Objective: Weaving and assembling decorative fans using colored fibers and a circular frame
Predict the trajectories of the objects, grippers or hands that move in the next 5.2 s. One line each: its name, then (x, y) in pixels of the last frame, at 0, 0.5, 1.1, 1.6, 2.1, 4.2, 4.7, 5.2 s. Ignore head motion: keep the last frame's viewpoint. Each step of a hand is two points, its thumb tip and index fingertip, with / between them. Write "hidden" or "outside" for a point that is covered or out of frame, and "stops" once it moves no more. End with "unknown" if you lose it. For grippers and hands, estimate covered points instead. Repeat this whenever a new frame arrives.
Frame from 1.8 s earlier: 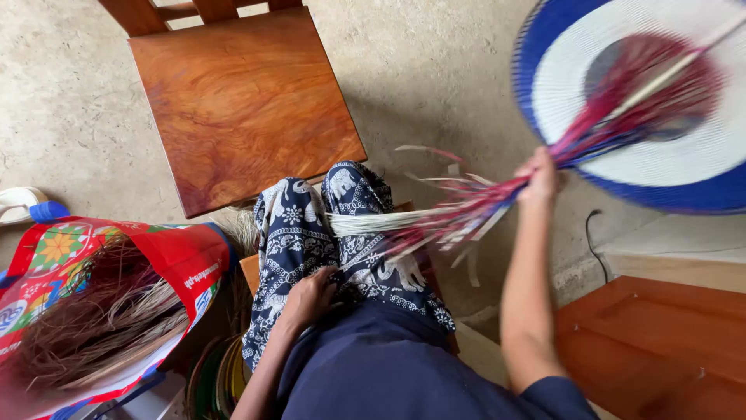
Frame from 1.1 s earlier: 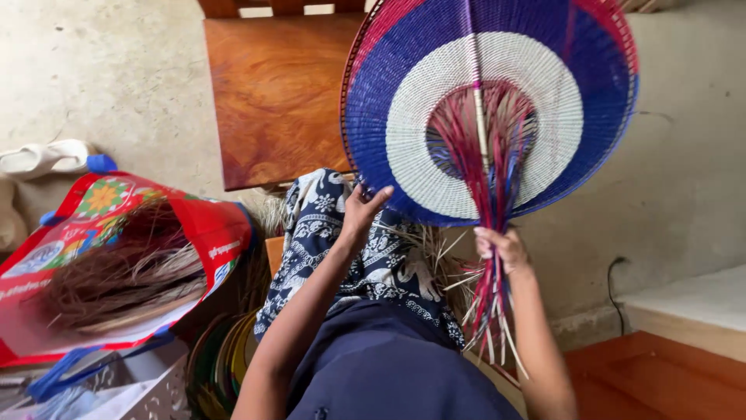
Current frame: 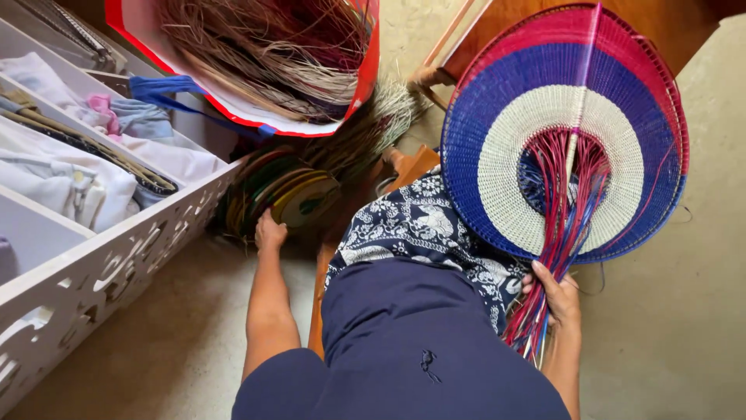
blue, white and red woven fan: (565, 138) (565, 135) (566, 138) (579, 145) (572, 141) outside hidden hidden
stack of multicolored woven fans: (280, 196) (278, 186) (280, 185) (306, 223) (297, 216) hidden hidden hidden
left hand: (286, 221)/(268, 204) (292, 211)/(287, 208) (264, 196)/(259, 189) (309, 221)/(311, 219) (293, 248)/(257, 240) unknown
right hand: (534, 264)/(538, 273) (530, 272)/(542, 275) (538, 266)/(546, 272) (545, 272)/(554, 280) (544, 270)/(554, 277) (725, 390)/(696, 395) (612, 271)/(614, 262) (663, 271)/(654, 248)

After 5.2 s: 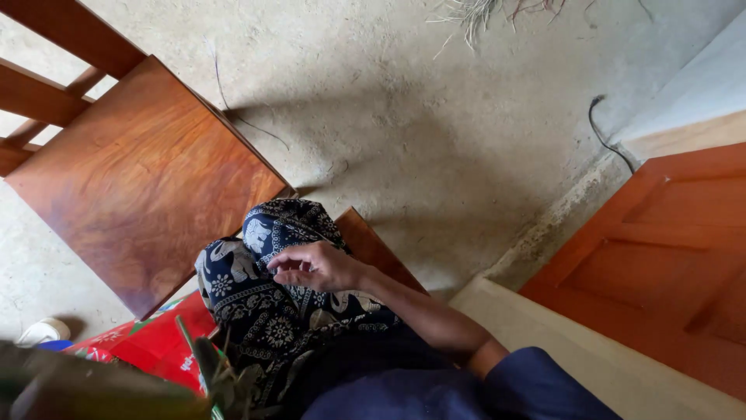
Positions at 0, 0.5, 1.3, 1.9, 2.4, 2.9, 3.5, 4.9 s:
green, white and yellow woven fan: hidden (150, 314) (110, 323) (191, 252) (193, 241) (197, 251) (185, 254) (199, 232)
stack of multicolored woven fans: hidden (196, 382) (144, 404) (221, 361) (215, 365) (220, 365) (203, 375) (238, 349)
right hand: (279, 278)/(269, 265) (290, 271)/(289, 248) (234, 259)/(214, 243) (302, 192)/(300, 183) (318, 255)/(318, 249) (318, 271)/(314, 267) (335, 246)/(331, 250) (297, 196)/(306, 182)

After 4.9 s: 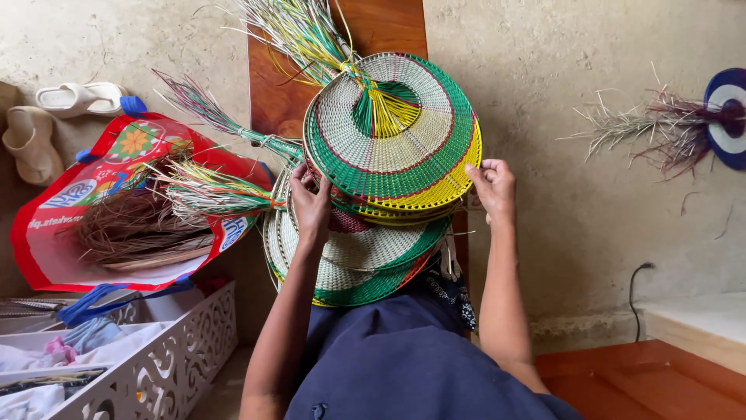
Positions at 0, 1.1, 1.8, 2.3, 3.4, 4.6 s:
green, white and yellow woven fan: (393, 131) (349, 155) (402, 30) (530, 76) (418, 235) (420, 231)
stack of multicolored woven fans: (353, 233) (328, 224) (313, 65) (338, 44) (372, 29) (372, 29)
left hand: (328, 176)/(301, 166) (282, 252)/(267, 246) (309, 110)/(265, 81) (333, 113)/(304, 95) (427, 195)/(419, 198) (435, 166)/(426, 155)
right hand: (472, 164)/(483, 160) (444, 162)/(439, 151) (526, 13)/(526, 2) (583, 142)/(584, 131) (443, 171)/(447, 173) (451, 169)/(446, 167)

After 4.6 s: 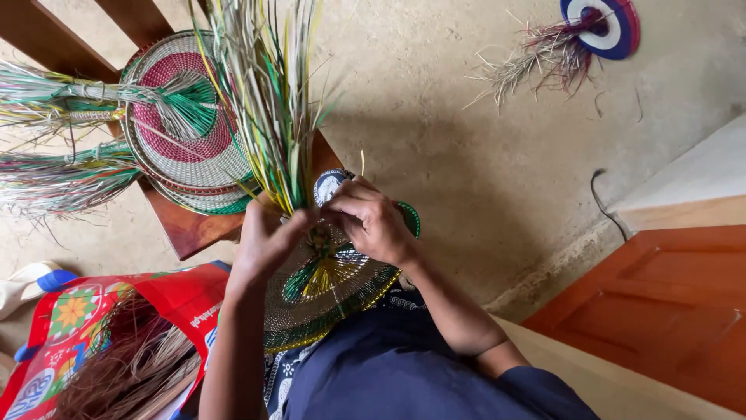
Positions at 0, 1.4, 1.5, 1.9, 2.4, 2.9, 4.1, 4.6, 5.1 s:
green, white and yellow woven fan: (326, 278) (348, 272) (345, 271) (348, 271) (354, 267) (359, 261) (372, 259) stops
left hand: (312, 214)/(302, 208) (362, 219)/(341, 219) (357, 213)/(339, 213) (334, 204)/(324, 206) (338, 209)/(332, 198) (360, 211)/(353, 193) (365, 198)/(365, 203) (356, 195)/(358, 192) (352, 194)/(358, 190)
right hand: (321, 213)/(318, 213) (413, 163)/(417, 168) (410, 159)/(417, 157) (348, 188)/(362, 170) (342, 195)/(352, 190) (396, 161)/(398, 162) (375, 205)/(377, 197) (374, 177)/(369, 170) (358, 177)/(363, 179)

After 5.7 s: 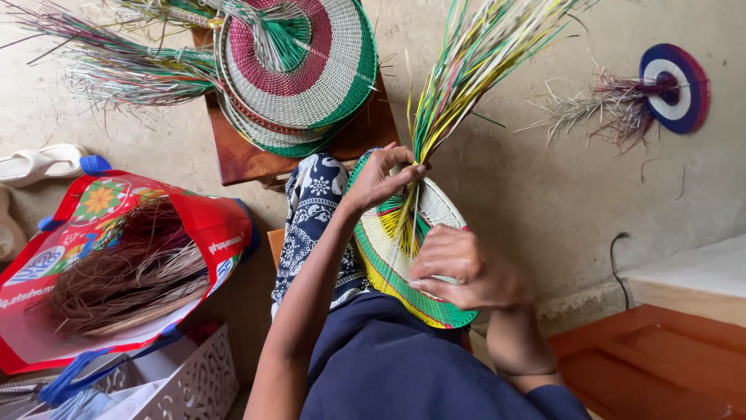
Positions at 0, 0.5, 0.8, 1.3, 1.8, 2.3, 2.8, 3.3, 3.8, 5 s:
right hand: (414, 278)/(416, 284) (432, 154)/(423, 148) (419, 152)/(422, 149) (423, 160)/(428, 162) (486, 156)/(488, 138) (416, 162)/(422, 157) (427, 157)/(428, 154) (438, 162)/(436, 162) (479, 145)/(474, 147) (416, 160)/(420, 152)

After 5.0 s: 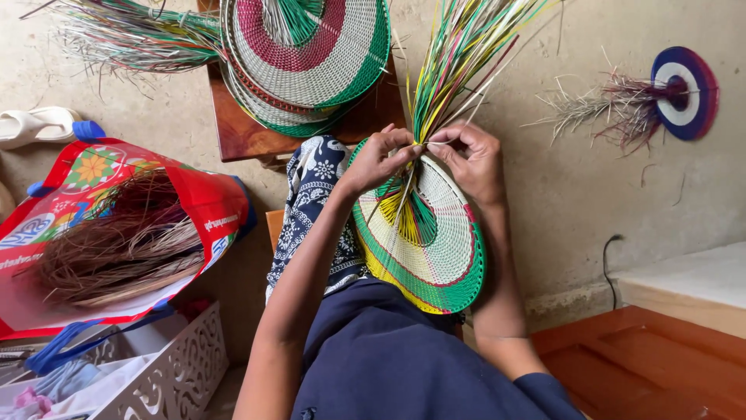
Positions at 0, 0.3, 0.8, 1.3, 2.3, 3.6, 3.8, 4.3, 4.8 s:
left hand: (419, 150)/(419, 155) (418, 151)/(419, 155) (417, 150)/(418, 153) (421, 149)/(417, 155) (414, 140)/(414, 157) (403, 139)/(405, 151) (400, 141)/(402, 148) (399, 148)/(402, 153) (396, 143)/(397, 153)
right hand: (427, 146)/(431, 137) (426, 152)/(430, 148) (486, 213)/(496, 213) (568, 192)/(580, 181) (432, 117)/(435, 118) (410, 175)/(413, 180) (422, 166)/(416, 167) (409, 126)/(408, 127) (397, 102)/(408, 97)

